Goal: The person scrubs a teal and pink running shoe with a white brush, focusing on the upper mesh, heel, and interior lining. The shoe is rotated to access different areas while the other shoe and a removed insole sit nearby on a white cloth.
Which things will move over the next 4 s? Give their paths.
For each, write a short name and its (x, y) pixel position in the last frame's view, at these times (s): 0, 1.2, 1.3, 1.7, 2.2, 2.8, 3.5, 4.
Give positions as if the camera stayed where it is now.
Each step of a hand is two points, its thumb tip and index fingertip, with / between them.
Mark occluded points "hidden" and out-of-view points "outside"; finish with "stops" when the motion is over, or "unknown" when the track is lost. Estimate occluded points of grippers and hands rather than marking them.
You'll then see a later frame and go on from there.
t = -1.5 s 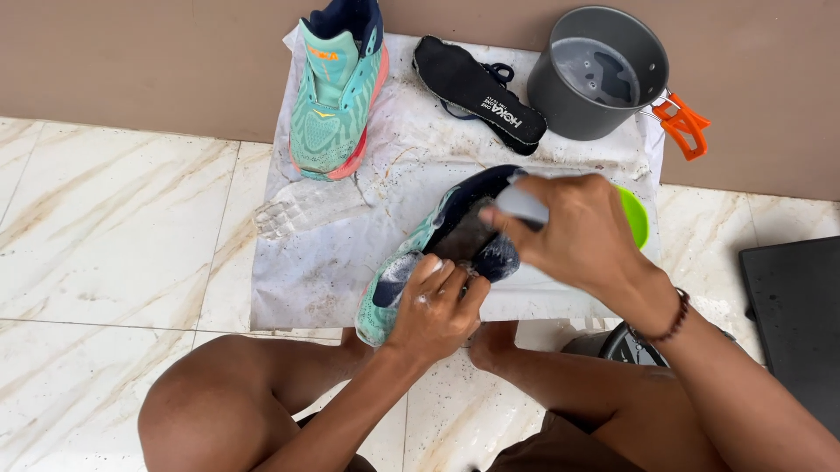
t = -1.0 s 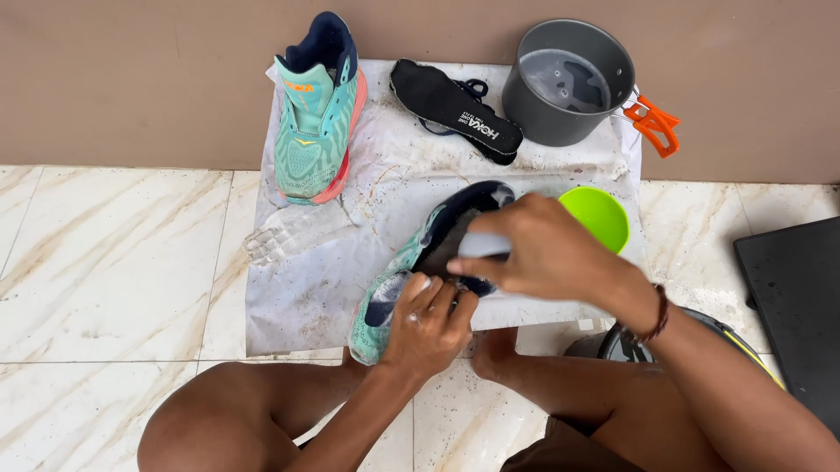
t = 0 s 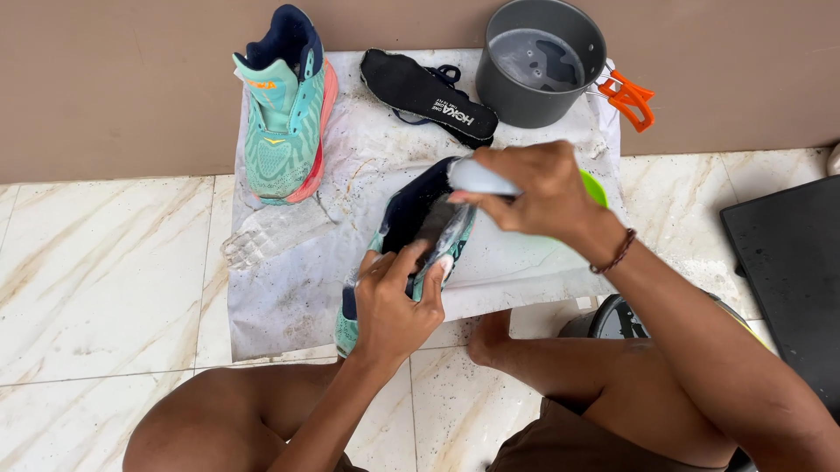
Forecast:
gray and white scrub brush: (483, 178) (452, 203) (465, 185) (483, 150) (494, 163) (481, 155) (502, 134) (504, 154)
left hand: (435, 260)/(429, 247) (437, 258)/(429, 252) (438, 258)/(430, 253) (442, 259)/(433, 254) (449, 263)/(445, 249) (448, 263)/(452, 244) (448, 265)/(450, 245) (446, 265)/(438, 245)
right hand: (454, 195)/(466, 169) (423, 220)/(437, 201) (434, 193)/(448, 179) (453, 158)/(477, 140) (466, 182)/(479, 155) (454, 172)/(468, 146) (480, 149)/(496, 123) (493, 116)/(500, 124)

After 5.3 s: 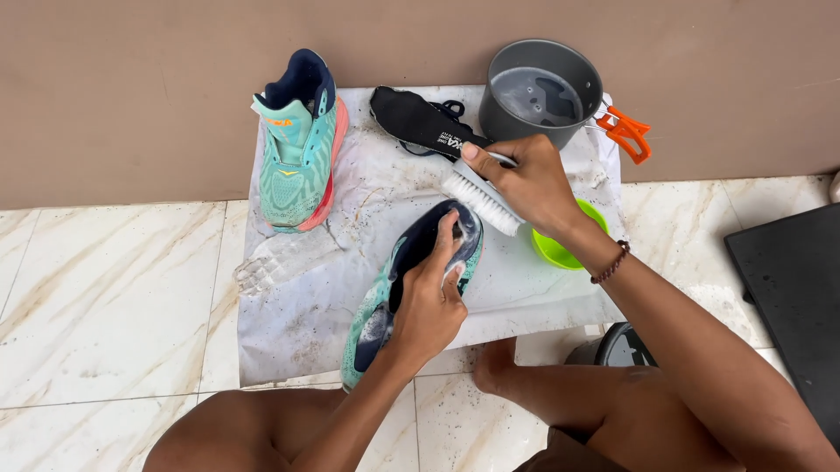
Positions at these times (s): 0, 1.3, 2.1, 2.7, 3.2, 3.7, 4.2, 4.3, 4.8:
teal and pink running shoe: (407, 286) (412, 302) (414, 300) (414, 298) (416, 303) (413, 307) (416, 310) stops
gray and white scrub brush: (484, 191) (476, 221) (489, 220) (487, 224) (508, 214) (524, 266) (533, 274) (540, 283) (532, 268)
left hand: (452, 274)/(453, 208) (441, 308)/(443, 295) (440, 318)/(436, 307) (447, 313)/(448, 300) (450, 322)/(488, 272) (453, 334)/(507, 293) (458, 331)/(510, 302) (454, 327)/(506, 297) (455, 327)/(511, 304)
right hand: (473, 150)/(475, 170) (456, 182)/(462, 206) (471, 178)/(480, 200) (469, 188)/(479, 206) (495, 212)/(510, 219) (512, 266)/(564, 234) (503, 265)/(562, 243) (512, 278)/(566, 247) (501, 250)/(557, 234)

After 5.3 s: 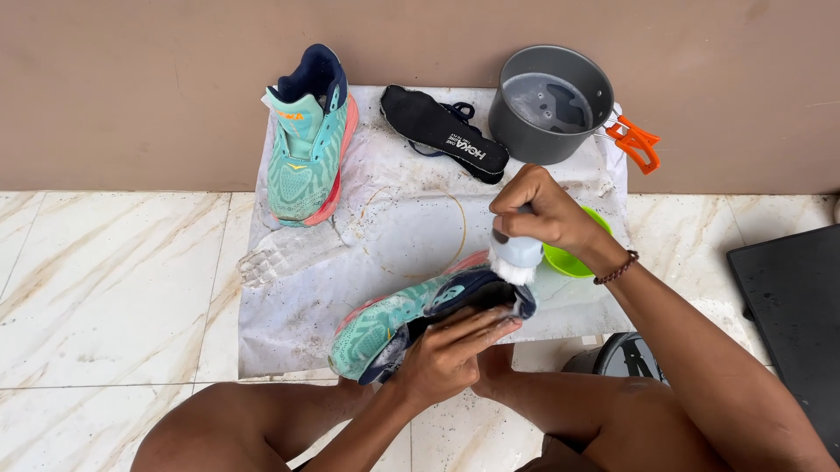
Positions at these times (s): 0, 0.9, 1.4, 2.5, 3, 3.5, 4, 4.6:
gray and white scrub brush: (516, 249) (548, 288) (517, 259) (553, 313) (509, 255) (576, 313) (518, 255) (507, 235)
left hand: (460, 333)/(514, 322) (453, 331)/(510, 314) (461, 336)/(513, 328) (454, 327)/(504, 323) (466, 339)/(510, 340) (454, 328)/(502, 328) (460, 342)/(507, 340) (461, 334)/(510, 322)
right hand: (495, 223)/(540, 209) (515, 271)/(572, 256) (490, 232)/(540, 234) (547, 301)/(590, 281) (490, 227)/(532, 226) (552, 303)/(600, 279) (501, 224)/(535, 242) (476, 217)/(530, 240)

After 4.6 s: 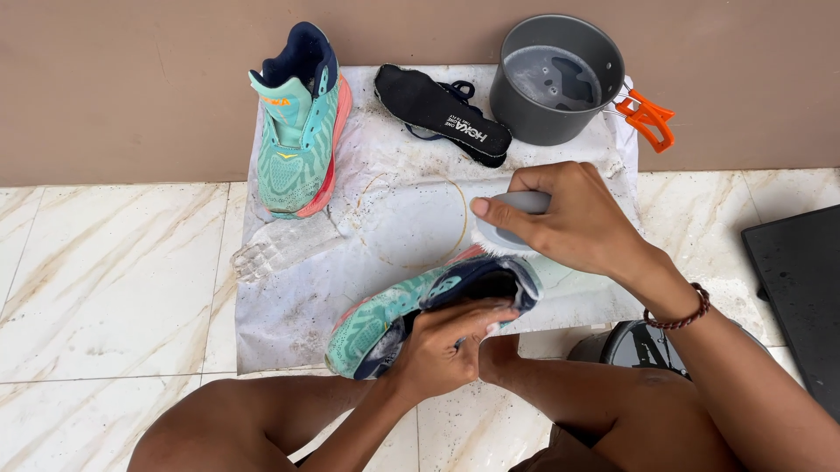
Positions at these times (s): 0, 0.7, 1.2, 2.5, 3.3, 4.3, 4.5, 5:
teal and pink running shoe: (425, 312) (429, 297) (418, 300) (412, 302) (418, 295) (423, 301) (424, 298) (429, 306)
gray and white scrub brush: (509, 223) (464, 223) (438, 233) (414, 269) (423, 237) (433, 225) (454, 194) (443, 191)
left hand: (463, 327)/(514, 315) (412, 232)/(424, 233) (405, 235)/(424, 233) (408, 242)/(428, 247) (396, 237)/(412, 237) (414, 247)/(412, 241) (413, 250)/(410, 245) (410, 256)/(407, 248)
right hand: (476, 204)/(535, 228) (452, 232)/(473, 235) (425, 274)/(450, 270) (397, 315)/(424, 320) (415, 258)/(425, 260) (409, 229)/(436, 212) (432, 194)/(468, 182) (423, 190)/(451, 182)

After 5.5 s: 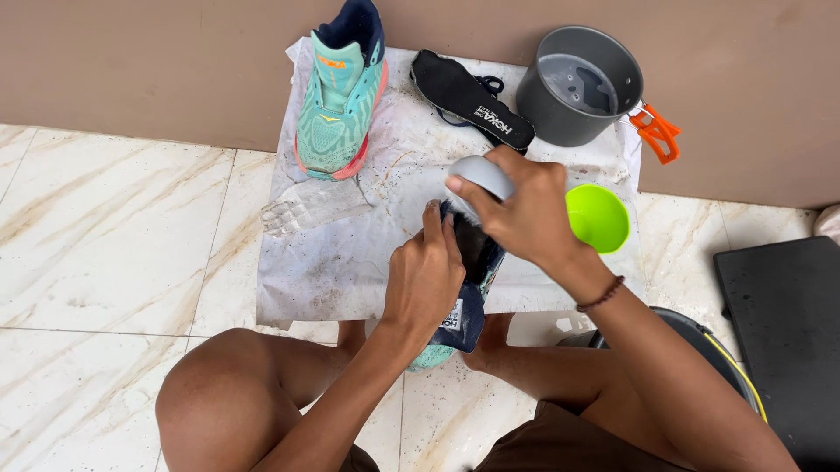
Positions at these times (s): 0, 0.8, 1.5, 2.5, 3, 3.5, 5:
teal and pink running shoe: (457, 282) (444, 263) (440, 263) (449, 259) (436, 267) (442, 263) (447, 264)
gray and white scrub brush: (478, 185) (444, 226) (442, 224) (460, 208) (439, 238) (451, 210) (449, 228)
left hand: (446, 226)/(436, 209) (417, 206)/(427, 197) (414, 203)/(427, 204) (413, 207)/(425, 206) (403, 207)/(418, 206) (405, 206)/(420, 203) (420, 203)/(431, 208)
right hand: (453, 177)/(477, 171) (437, 234)/(450, 246) (434, 268)/(436, 271) (464, 248)/(475, 251) (429, 280)/(449, 287) (457, 237)/(468, 243) (451, 259)/(457, 237)

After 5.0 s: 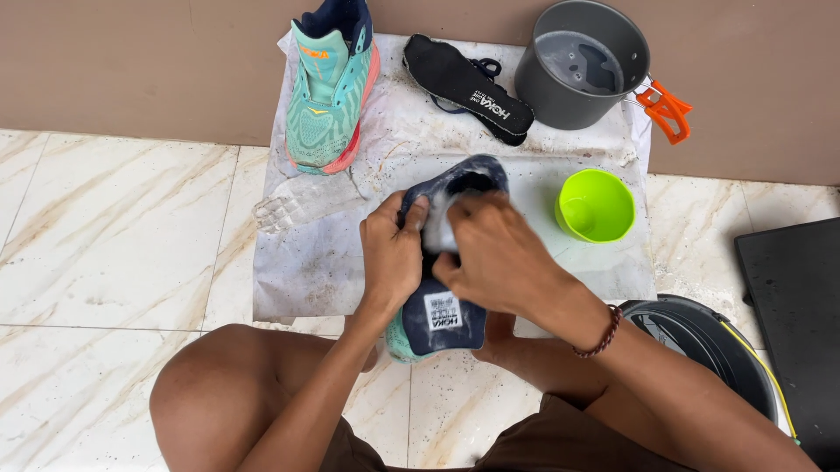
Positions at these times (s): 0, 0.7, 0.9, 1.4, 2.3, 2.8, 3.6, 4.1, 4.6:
gray and white scrub brush: (444, 223) (451, 211) (438, 238) (438, 235) (446, 213) (438, 248) (453, 220) (442, 261) (446, 232)
left hand: (414, 198)/(426, 202) (415, 205)/(427, 210) (405, 209)/(415, 214) (404, 205)/(415, 216) (407, 207)/(415, 217) (413, 206)/(422, 217) stops
right hand: (445, 255)/(452, 232) (455, 235)/(470, 228) (438, 278)/(448, 265) (431, 270)/(449, 261) (452, 249)/(457, 242) (451, 273)/(445, 270) (457, 249)/(460, 241) (453, 288)/(446, 283) (462, 246)/(466, 241)

